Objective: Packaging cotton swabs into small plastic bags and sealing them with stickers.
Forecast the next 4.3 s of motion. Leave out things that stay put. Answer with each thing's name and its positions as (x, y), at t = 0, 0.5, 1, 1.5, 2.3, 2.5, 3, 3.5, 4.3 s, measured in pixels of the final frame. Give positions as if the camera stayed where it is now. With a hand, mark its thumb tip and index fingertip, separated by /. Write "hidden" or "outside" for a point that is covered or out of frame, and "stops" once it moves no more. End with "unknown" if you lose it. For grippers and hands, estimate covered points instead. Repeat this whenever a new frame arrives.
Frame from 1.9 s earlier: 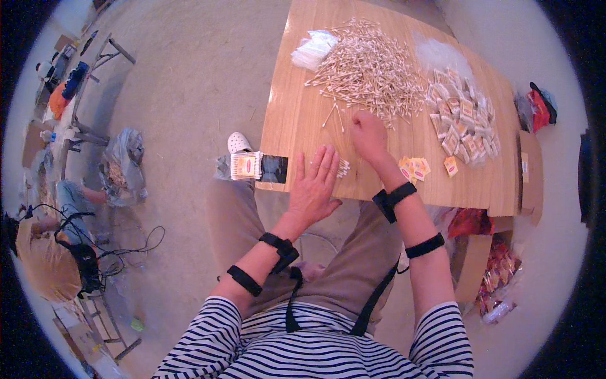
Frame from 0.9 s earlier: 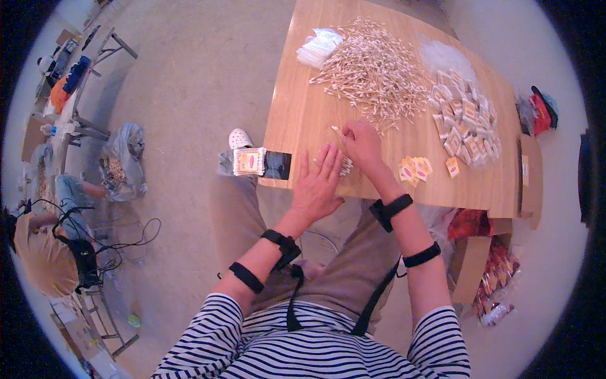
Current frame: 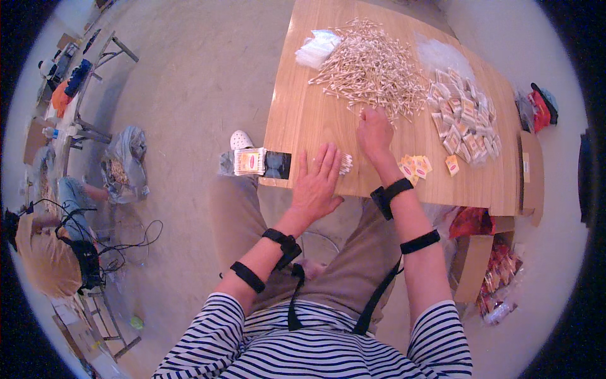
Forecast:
small bunch of cotton swabs: (345, 164) (342, 163) (333, 166) (324, 164) (309, 161) (309, 161) (311, 161) (306, 165) (308, 166)
left hand: (340, 200)/(338, 152) (339, 199)/(337, 151) (320, 193)/(326, 156) (319, 189)/(323, 156) (305, 196)/(301, 148) (304, 194)/(302, 146) (303, 190)/(309, 149) (296, 208)/(285, 176) (242, 152)/(248, 152)
right hand: (363, 120)/(363, 116) (348, 151)/(344, 148) (335, 202)/(351, 156) (323, 184)/(332, 148) (317, 185)/(322, 150) (317, 185)/(321, 150) (315, 183)/(319, 149) (318, 184)/(318, 155) (319, 184)/(320, 153)

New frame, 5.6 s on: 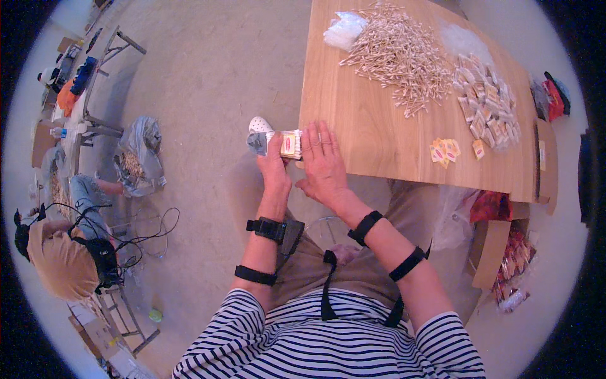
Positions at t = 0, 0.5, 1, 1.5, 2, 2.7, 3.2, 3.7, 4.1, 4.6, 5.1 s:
left hand: (278, 134)/(277, 133) (278, 132)/(279, 135) (279, 132)/(279, 134) (276, 133)/(278, 136) (263, 132)/(269, 136) (265, 135)/(271, 136) (264, 134)/(269, 136) (263, 134)/(270, 136) (259, 136)/(269, 136) (274, 134)/(288, 126) (280, 133)/(292, 126)
right hand: (302, 179)/(308, 130) (323, 178)/(338, 128) (307, 175)/(323, 127) (299, 175)/(314, 126) (309, 176)/(317, 125) (302, 176)/(314, 128) (304, 173)/(306, 122) (303, 181)/(312, 132) (301, 177)/(307, 132) (309, 166)/(307, 133) (300, 159)/(296, 130)

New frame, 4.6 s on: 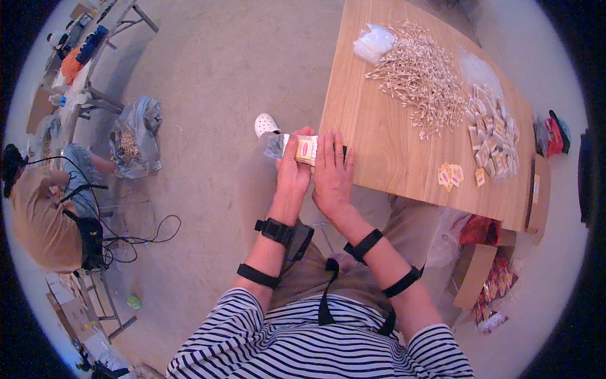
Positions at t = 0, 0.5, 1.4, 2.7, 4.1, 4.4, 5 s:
labeled plastic bag of cotton swabs: (302, 148) (294, 147) (287, 148) (336, 180) (368, 179) (370, 179) (386, 218)
left hand: (288, 135)/(303, 129) (295, 135)/(307, 130) (285, 133)/(296, 129) (324, 148)/(336, 142) (352, 157)/(373, 135) (361, 163)/(377, 138) (384, 208)/(394, 186)
right hand: (319, 172)/(323, 139) (312, 164)/(313, 135) (310, 171)/(303, 142) (365, 192)/(369, 194) (387, 185)/(385, 189) (390, 186)/(390, 188) (397, 209)/(406, 206)

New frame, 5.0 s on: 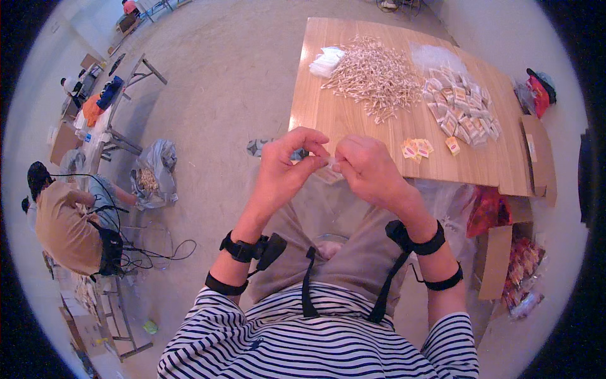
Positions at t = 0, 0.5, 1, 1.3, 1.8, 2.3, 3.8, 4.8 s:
labeled plastic bag of cotton swabs: (328, 171) (323, 172) (330, 171) (339, 168) (335, 180) (335, 183) (337, 169) (336, 179)
left hand: (321, 162)/(323, 142) (311, 155)/(305, 143) (324, 164)/(325, 151) (318, 157)/(316, 142) (318, 150)/(319, 130) (314, 154)/(316, 132) (317, 149)/(308, 131) (327, 166)/(329, 155)
right hand: (337, 164)/(345, 161) (341, 168)/(348, 161) (338, 166)/(346, 157) (336, 181)/(343, 169) (337, 191)/(339, 183) (339, 190)/(340, 183) (335, 173)/(343, 171) (338, 171)/(345, 166)

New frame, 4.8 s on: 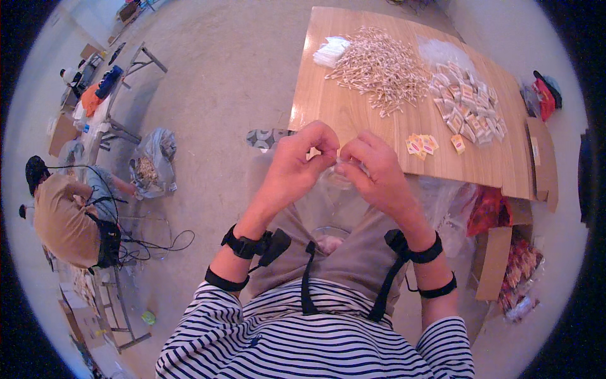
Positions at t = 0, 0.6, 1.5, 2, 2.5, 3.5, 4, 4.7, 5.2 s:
labeled plastic bag of cotton swabs: (338, 173) (341, 188) (359, 161) (369, 147) (365, 147) (467, 95) stops
empty clear plastic bag: hidden hidden hidden hidden hidden hidden (339, 46) (338, 46) (319, 47)
left hand: (330, 161)/(332, 149) (342, 158)/(337, 147) (328, 170)/(324, 165) (356, 139)/(363, 147) (356, 130)/(360, 137) (328, 111)/(326, 107) (332, 61)/(332, 50) (332, 50)/(331, 40) (316, 43)/(315, 41)
right hand: (341, 167)/(349, 161) (347, 168)/(352, 169) (387, 126)/(387, 125) (395, 131)/(392, 141) (394, 130)/(389, 138) (471, 121)/(468, 129) (439, 191)/(438, 196) (433, 199)/(432, 204) (431, 200)/(431, 205)

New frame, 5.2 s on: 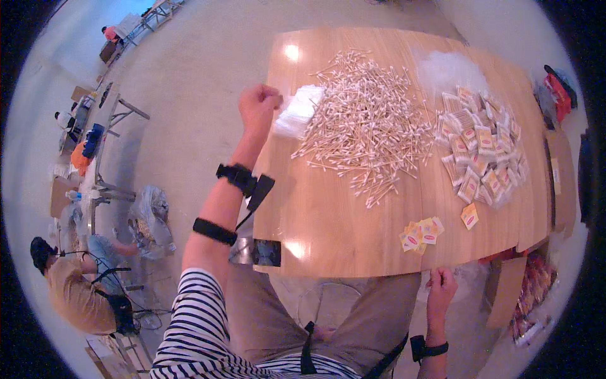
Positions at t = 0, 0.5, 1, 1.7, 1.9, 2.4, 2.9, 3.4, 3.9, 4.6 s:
empty clear plastic bag: (282, 102) (283, 274) (238, 285) (203, 245) (207, 232) (215, 227) (218, 227) (226, 229) (240, 231) (240, 232)
left hand: (278, 98)/(277, 95) (262, 277)/(262, 270) (255, 301)/(253, 283) (213, 242)/(213, 246) (217, 231)/(217, 235) (224, 225)/(225, 228) (228, 226)/(228, 228) (232, 229)/(232, 226) (251, 229)/(244, 225) (253, 231)/(251, 227)
right hand: (434, 271)/(433, 277) (310, 276)/(313, 258) (251, 294)/(257, 290) (264, 266)/(254, 235) (266, 269)/(256, 238) (266, 270)/(255, 239) (267, 270)/(255, 239) (267, 270)/(255, 239) (273, 271)/(269, 237) (302, 272)/(308, 239)

